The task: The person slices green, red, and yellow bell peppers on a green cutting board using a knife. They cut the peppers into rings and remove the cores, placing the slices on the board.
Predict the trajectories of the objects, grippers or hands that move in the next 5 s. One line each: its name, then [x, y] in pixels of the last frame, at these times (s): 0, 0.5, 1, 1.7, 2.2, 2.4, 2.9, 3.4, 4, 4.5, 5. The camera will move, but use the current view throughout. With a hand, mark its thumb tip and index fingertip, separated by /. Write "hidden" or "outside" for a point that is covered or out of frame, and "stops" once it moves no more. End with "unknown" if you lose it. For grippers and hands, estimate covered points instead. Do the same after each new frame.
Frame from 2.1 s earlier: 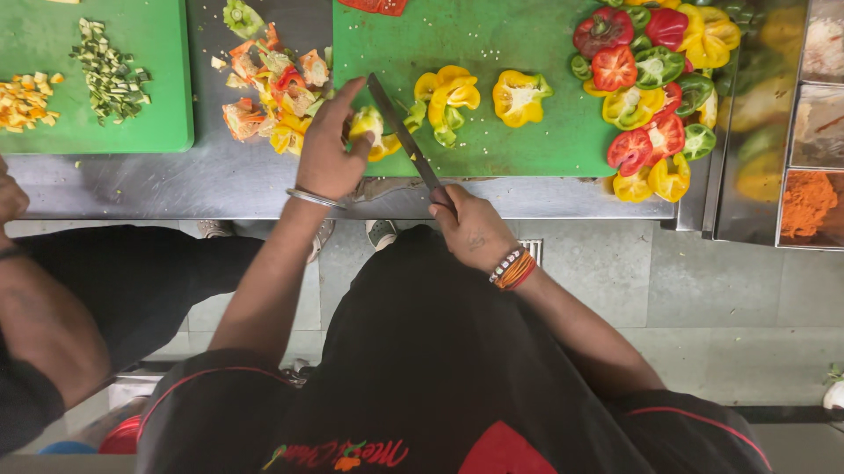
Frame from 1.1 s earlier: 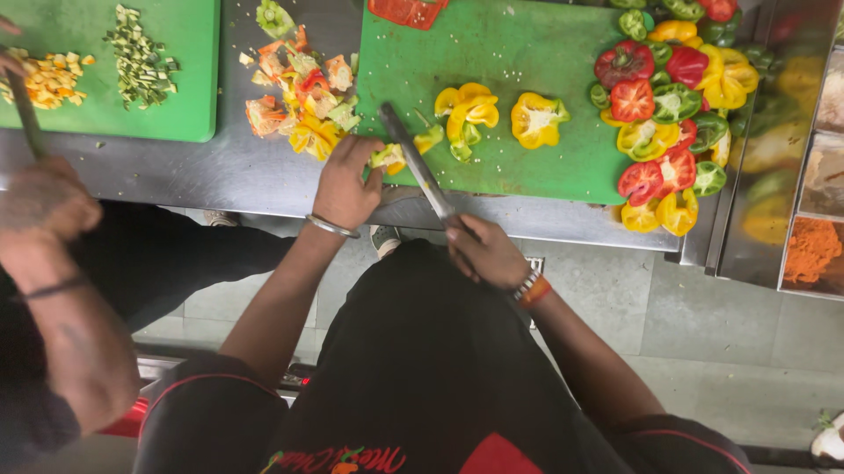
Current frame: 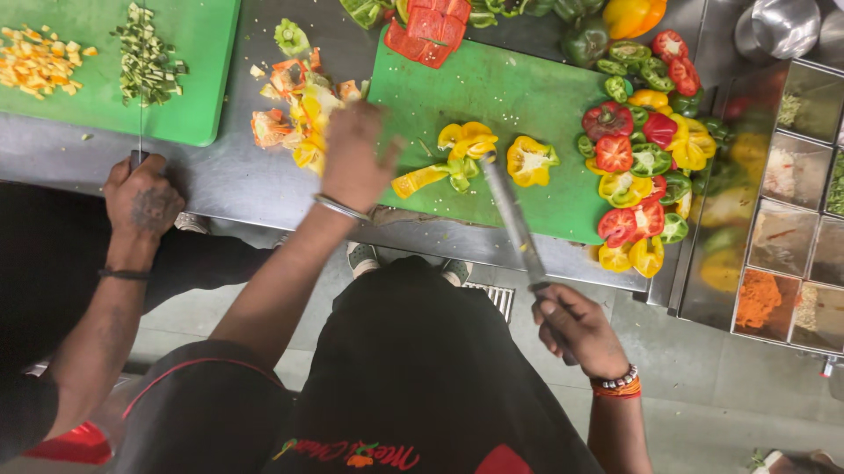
long kitchen knife: [522, 241] [572, 240] [487, 234] [473, 220] [457, 208] [457, 208] [463, 258] [524, 232] [553, 225] [524, 235] [517, 233]
yellow pepper strip: [419, 180] [444, 181] [424, 176] [410, 165] [415, 150] [422, 158] [412, 147] [420, 146] [486, 23] stops
curved yellow pepper strip: [468, 145] [468, 145] [468, 145] [468, 145] [468, 145] [468, 145] [468, 145] [468, 145] [494, 131] [467, 184] [460, 192]
left hand: [395, 146]/[381, 112] [435, 196]/[434, 168] [416, 182]/[415, 165] [408, 175]/[401, 160] [413, 155]/[405, 143] [418, 167]/[413, 150] [409, 167]/[401, 152] [398, 155]/[392, 147] [492, 138]/[491, 113] [455, 179]/[457, 154] [446, 193]/[443, 179]
right hand: [546, 305]/[533, 297] [566, 295]/[557, 292] [503, 295]/[511, 268] [490, 283]/[498, 255] [472, 260]/[481, 234] [469, 254]/[479, 227] [506, 293]/[515, 267] [525, 300]/[534, 281] [542, 290]/[556, 272] [526, 301]/[540, 280] [519, 295]/[530, 273]

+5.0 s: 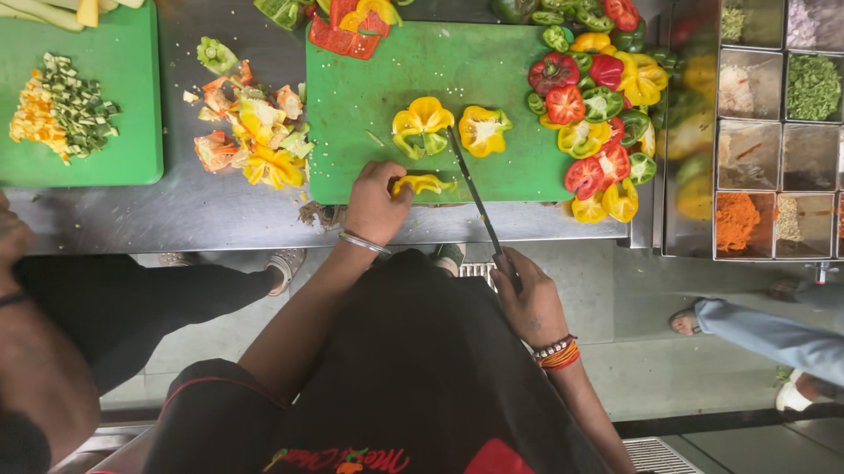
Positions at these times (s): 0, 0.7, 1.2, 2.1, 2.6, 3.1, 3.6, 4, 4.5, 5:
long kitchen knife: [483, 212] [514, 191] [518, 177] [525, 140] [525, 155] [497, 189] [486, 216] [520, 209] [571, 210] [624, 213]
curved yellow pepper strip: [421, 183] [418, 154] [412, 146] [403, 43] [389, 53] stops
lobed yellow pepper bottom: [423, 117] [423, 117] [423, 117] [423, 117] [423, 117] [423, 117] [423, 117] [423, 117] [475, 120] [585, 117]
yellow pepper top with pith: [483, 130] [483, 130] [483, 130] [483, 130] [483, 130] [483, 130] [483, 130] [483, 130] [519, 132] [604, 128]
small green pepper end: [430, 162] [430, 162] [430, 162] [430, 162] [426, 147] [448, 163] [443, 175] [437, 156] [496, 142] hidden
small green pepper piece: [434, 144] [434, 144] [434, 144] [434, 144] [434, 144] [434, 144] [434, 144] [441, 155] [476, 146] hidden
left hand: [406, 187]/[400, 173] [404, 165]/[405, 136] [413, 159]/[402, 148] [405, 60]/[401, 59] [430, 153]/[428, 137] [412, 194]/[431, 181] [438, 199]/[424, 154] [430, 171]/[423, 143] [470, 162]/[457, 98] [575, 145]/[571, 97]
right hand: [495, 273]/[503, 249] [514, 254]/[530, 234] [518, 241]/[533, 221] [520, 209]/[536, 191] [523, 218]/[538, 199] [512, 256]/[522, 235] [510, 279]/[517, 255] [531, 274]/[542, 252] [568, 277]/[580, 258] [605, 273]/[614, 261]

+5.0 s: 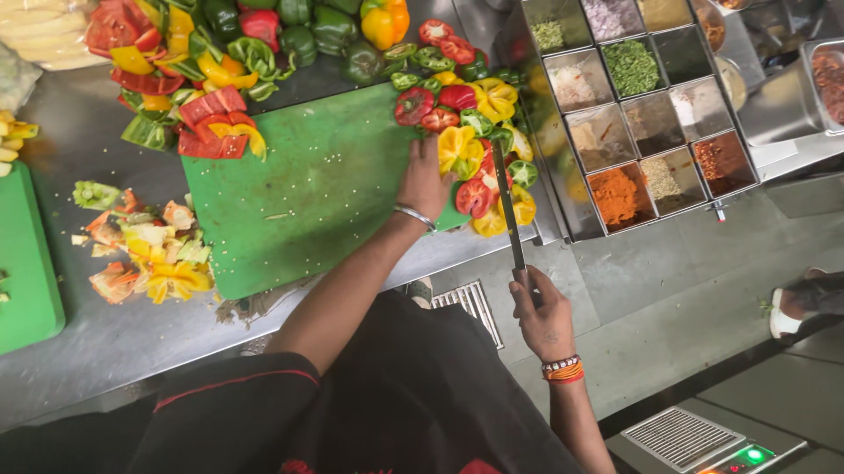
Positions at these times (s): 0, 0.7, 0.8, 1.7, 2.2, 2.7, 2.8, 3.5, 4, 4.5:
long kitchen knife: [512, 224] [454, 233] [467, 222] [420, 214] [396, 233] [402, 241] [395, 243] [372, 251] [361, 244] [376, 259]
lobed yellow pepper bottom: [455, 147] [473, 167] stops
yellow pepper top with pith: [468, 155] [438, 181] stops
green bell pepper: hidden [293, 54] [293, 54] [333, 188] [330, 233] [338, 242] [339, 248] stops
left hand: [455, 175]/[433, 136] [320, 89]/[316, 89] [297, 87]/[293, 82] [344, 203]/[313, 161] [347, 246]/[313, 219] [354, 264]/[336, 240] [352, 269]/[337, 250] stops
right hand: [513, 284]/[521, 269] [478, 286]/[484, 269] [483, 278]/[491, 262] [438, 267]/[440, 257] [416, 287]/[419, 273] [421, 297]/[426, 279] [418, 301]/[424, 280] [399, 308]/[403, 285] [390, 298]/[395, 287] [402, 314]/[407, 300]

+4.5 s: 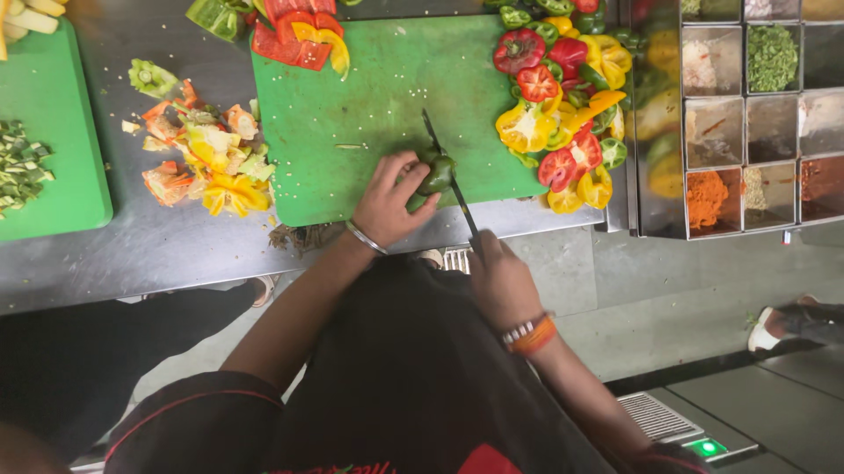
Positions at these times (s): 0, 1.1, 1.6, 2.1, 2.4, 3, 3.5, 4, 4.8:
long kitchen knife: [456, 191] [468, 200] [458, 188] [443, 185] [432, 181] [418, 172] [451, 219] [445, 225] [457, 233]
green bell pepper: [431, 174] [392, 189] [405, 171] [403, 169] [399, 165] [397, 166] [387, 168] stops
left hand: [435, 198]/[426, 169] [397, 211]/[402, 160] [403, 163]/[391, 143] [406, 186]/[395, 148] [402, 178]/[392, 151] [405, 184]/[396, 157] [388, 189]/[375, 163] [387, 193]/[372, 172] [395, 195]/[383, 178]
right hand: [471, 254]/[479, 241] [484, 263]/[491, 239] [472, 255]/[480, 233] [462, 249]/[467, 230] [455, 250]/[461, 224] [445, 241]/[453, 221] [480, 276]/[483, 260] [479, 287]/[483, 262] [499, 292]/[500, 270]

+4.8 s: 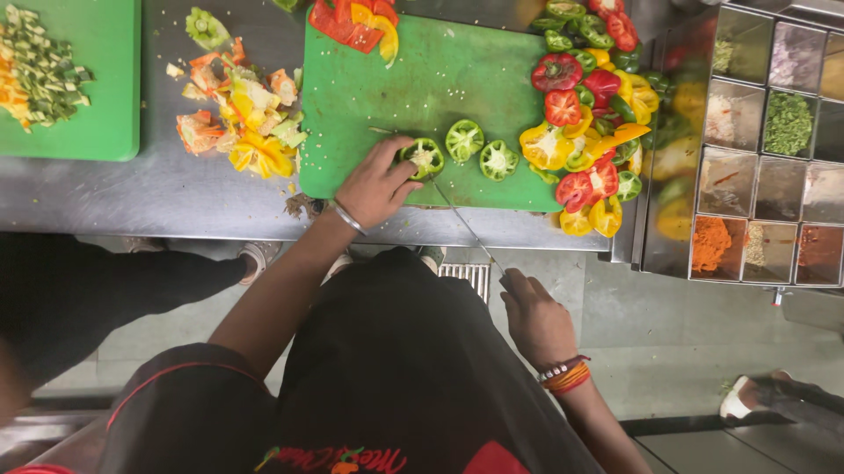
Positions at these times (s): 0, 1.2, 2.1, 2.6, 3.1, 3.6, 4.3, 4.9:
long kitchen knife: [472, 233] [454, 179] [452, 148] [448, 173] [437, 171] [422, 172] [404, 185] [386, 175]
green bell pepper: [421, 158] [425, 153] [432, 146] [424, 144] [411, 134] [394, 138] [377, 122] [365, 125]
green pepper core: [422, 158] [426, 156] [432, 149] [420, 149] [409, 139] [393, 144] [369, 136] [359, 136]
left hand: [421, 185]/[413, 166] [427, 160]/[421, 137] [429, 150]/[426, 125] [405, 157]/[418, 128] [387, 156]/[401, 122] [378, 155]/[383, 130] [355, 150]/[356, 140] [356, 157]/[349, 149]
right hand: [504, 297]/[509, 275] [460, 237]/[456, 234] [461, 213]/[468, 207] [457, 230]/[462, 221] [442, 229]/[445, 222] [430, 229]/[435, 218] [413, 227]/[409, 225] [401, 223]/[395, 218]

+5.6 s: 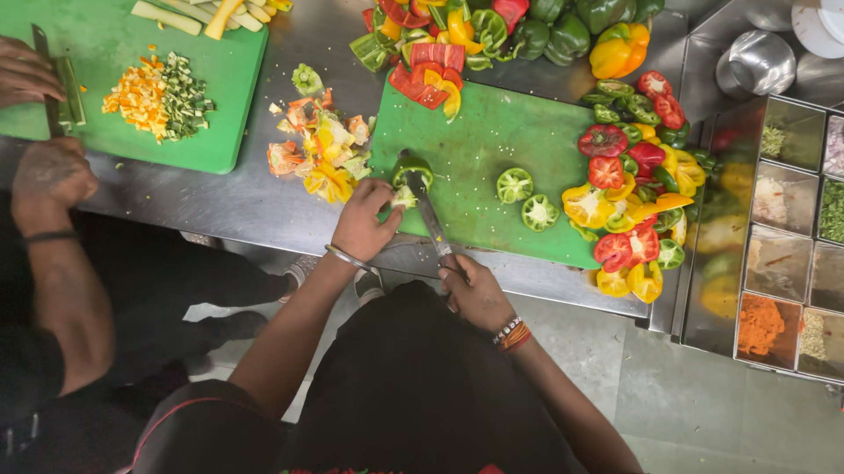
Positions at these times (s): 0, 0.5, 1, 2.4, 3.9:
long kitchen knife: [434, 228] [437, 242] [489, 250] [523, 258] [624, 272]
green bell pepper: [413, 174] [408, 178] [409, 162] [449, 190] hidden
green pepper end slice: [514, 186] [514, 186] [514, 186] [514, 186] [537, 204]
green pepper core: [404, 198] [402, 200] [323, 118] [311, 86] [311, 86]
left hand: [400, 210]/[393, 197] [401, 212]/[390, 205] [327, 140]/[313, 139] [438, 194]/[445, 184] [541, 214]/[544, 187]
right hand: [441, 273]/[440, 271] [456, 298]/[459, 290] [503, 312]/[502, 308] [537, 321]/[539, 303] [600, 328]/[608, 320]

